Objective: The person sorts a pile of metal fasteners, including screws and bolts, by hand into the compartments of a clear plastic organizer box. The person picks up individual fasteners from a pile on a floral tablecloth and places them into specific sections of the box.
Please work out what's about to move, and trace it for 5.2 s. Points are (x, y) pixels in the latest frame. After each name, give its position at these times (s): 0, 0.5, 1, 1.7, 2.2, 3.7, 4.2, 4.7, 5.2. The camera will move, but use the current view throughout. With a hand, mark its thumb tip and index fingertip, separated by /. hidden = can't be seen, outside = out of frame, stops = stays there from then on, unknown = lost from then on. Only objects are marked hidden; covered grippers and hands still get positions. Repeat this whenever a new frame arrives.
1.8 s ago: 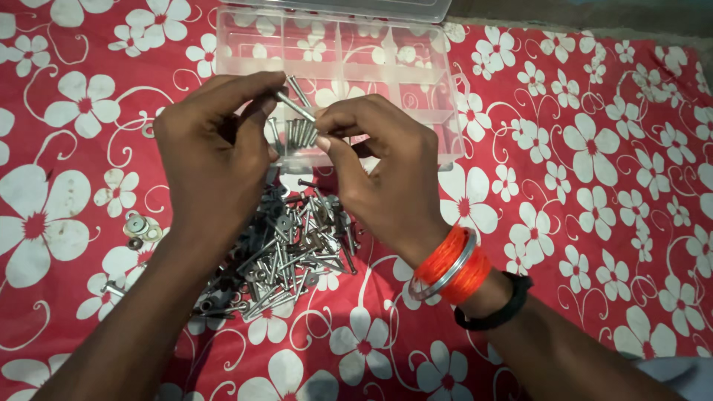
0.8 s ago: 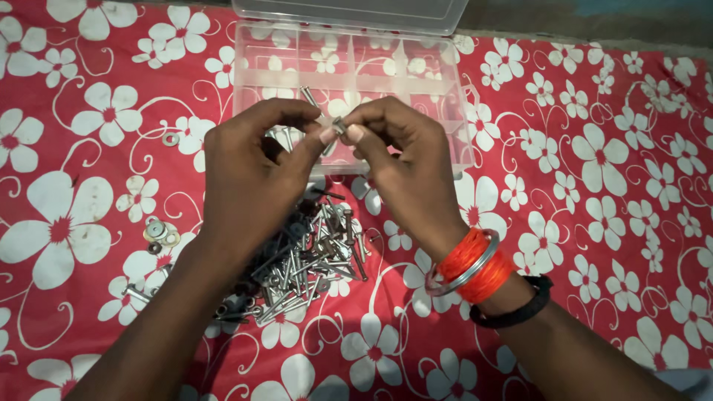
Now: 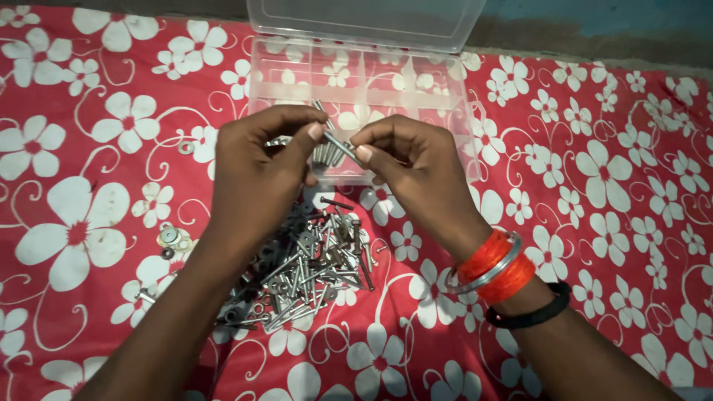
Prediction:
long silver screw: (340, 145) (340, 161) (383, 163) (316, 116) hidden hidden hidden hidden hidden
left hand: (318, 129)/(327, 119) (336, 135)/(339, 128) (295, 106)/(293, 96) (255, 71)/(263, 89) (255, 67)/(261, 88) (271, 83)/(261, 91) (273, 75)/(266, 86) (281, 80)/(266, 84) (339, 137)/(327, 136)
right hand: (360, 153)/(354, 146) (346, 173)/(341, 122) (381, 172)/(383, 138) (319, 124)/(314, 113) (304, 135)/(303, 121) unknown

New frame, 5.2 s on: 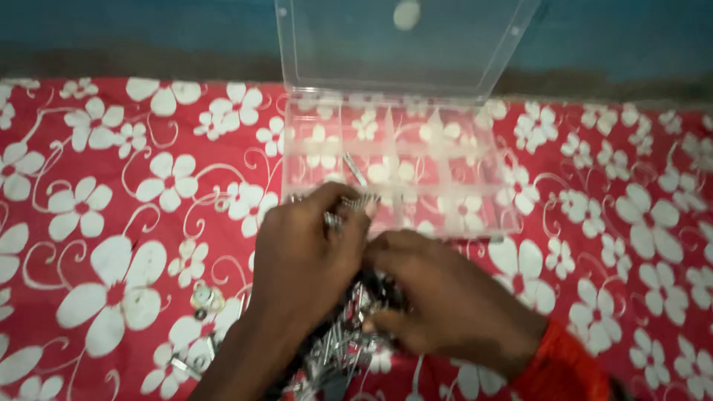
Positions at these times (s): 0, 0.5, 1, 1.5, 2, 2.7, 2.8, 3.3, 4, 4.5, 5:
thin metal screw: hidden hidden hidden hidden hidden (378, 228) (379, 218) (370, 238) (369, 224) (363, 245) (393, 205)
left hand: (368, 209)/(356, 206) (357, 247)/(352, 249) (333, 294)/(350, 268) (352, 284)/(354, 265) (357, 271)/(354, 260) (365, 240)/(375, 233) (361, 225)/(366, 219) (362, 222)/(371, 211) (362, 216)/(368, 208) (362, 213)/(359, 206) (354, 215)/(356, 198)
right hand: (373, 324)/(362, 264) (382, 335)/(354, 259) (383, 316)/(361, 274) (382, 304)/(372, 276) (380, 280)/(373, 263) (394, 221)/(385, 214) (394, 224)/(385, 219) (376, 255)/(377, 242) (382, 233)/(366, 195) (355, 276)/(351, 201) (410, 178)/(382, 228)

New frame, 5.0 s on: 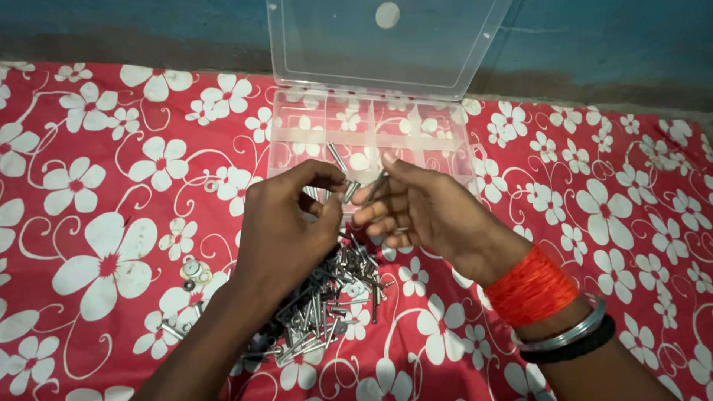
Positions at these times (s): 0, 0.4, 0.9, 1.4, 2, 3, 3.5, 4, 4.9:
thin metal screw: (374, 187) (364, 220) (365, 213) (365, 207) (365, 196) (360, 188) (363, 190) (396, 195) (444, 201)
left hand: (337, 196)/(339, 180) (356, 207)/(368, 205) (348, 214)/(358, 211) (336, 192)/(332, 195) (345, 212)/(345, 209) (338, 185)/(336, 200) (352, 190)/(357, 181) (353, 204)/(349, 148) (311, 163)/(273, 145)
right hand: (390, 162)/(364, 209) (370, 186)/(368, 249) (354, 200)/(356, 255) (382, 216)/(369, 218) (388, 188)/(377, 179) (380, 193)/(374, 182) (375, 198)/(371, 190) (430, 173)/(419, 145) (454, 195)/(446, 193)

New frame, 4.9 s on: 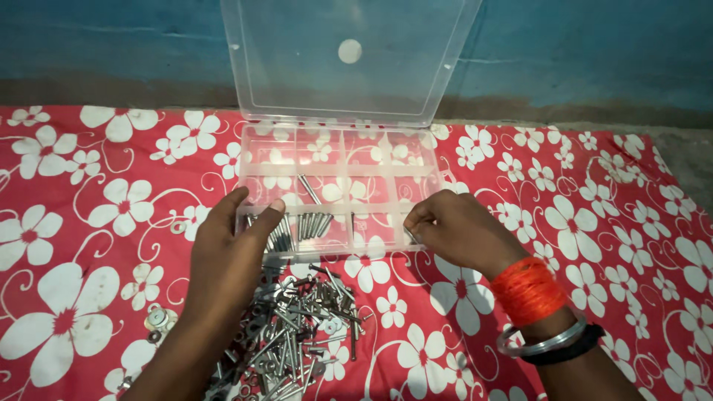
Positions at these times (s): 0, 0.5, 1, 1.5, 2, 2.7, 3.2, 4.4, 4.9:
clear plastic organizer box: (343, 187) (341, 187) (333, 190) (330, 188) (329, 184) (327, 179) (318, 198) stops
pile of metal fasteners: (294, 334) (294, 334) (294, 334) (294, 334) (294, 334) (294, 334) (294, 334) (250, 361) (288, 342)
left hand: (277, 208)/(242, 191) (274, 209)/(239, 192) (272, 209)/(232, 192) (271, 209)/(230, 192) (255, 194)/(224, 186) (255, 196)/(221, 182) (276, 199)/(233, 175) (191, 173)/(203, 180) (191, 174)/(202, 175)
right hand: (420, 228)/(413, 226) (408, 231)/(410, 230) (400, 240)/(403, 240) (397, 239)/(404, 241) (393, 227)/(397, 230) (390, 227)/(385, 209) (310, 284)/(313, 253) outside/(224, 352) outside

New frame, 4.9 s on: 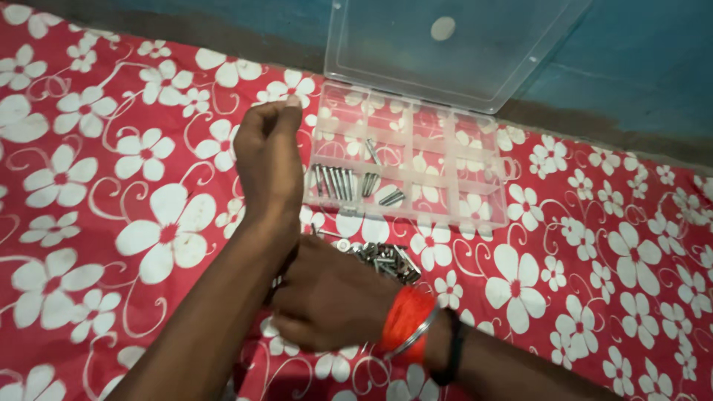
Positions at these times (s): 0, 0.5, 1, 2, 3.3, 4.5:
pile of metal fasteners: (362, 273) (350, 281) (358, 269) (358, 272) (364, 303) (378, 291)
left hand: (292, 103)/(297, 108) (296, 103)/(300, 115) (307, 109)/(310, 121) (311, 111)/(313, 123) (372, 265)/(362, 255) (353, 294)/(369, 245)
right hand: (279, 327)/(269, 312) (308, 350)/(297, 303) (328, 326)/(320, 306) (289, 346)/(268, 321) (383, 282)/(377, 256) (397, 324)/(377, 240)

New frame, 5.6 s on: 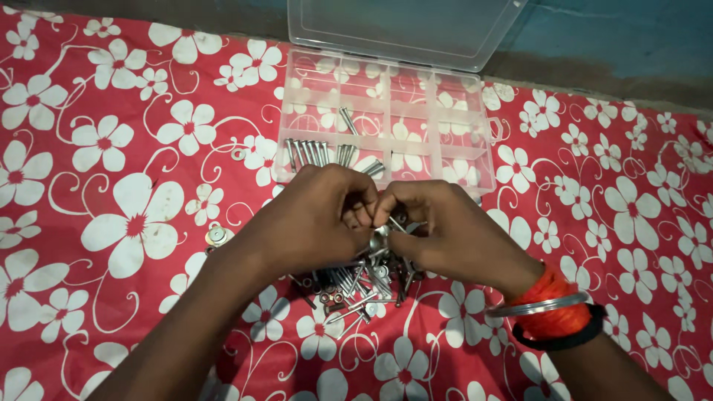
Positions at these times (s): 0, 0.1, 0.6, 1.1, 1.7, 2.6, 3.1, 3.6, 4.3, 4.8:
pile of metal fasteners: (362, 267) (362, 267) (350, 259) (350, 263) (348, 277) (343, 283) stops
left hand: (361, 232)/(365, 223) (358, 227)/(363, 225) (287, 269)/(291, 225) (320, 250)/(326, 232) (354, 234)/(359, 220) (353, 225)/(341, 215) (358, 198)/(353, 189) (355, 203)/(356, 189) (378, 220)/(385, 201) (390, 212)/(386, 197)
right hand: (389, 241)/(378, 231) (387, 245)/(367, 228) (396, 296)/(386, 215) (388, 267)/(372, 230) (387, 249)/(372, 235) (368, 262)/(365, 230) (357, 275)/(357, 255) (369, 257)/(369, 244) (393, 197)/(389, 181) (396, 203)/(393, 196)

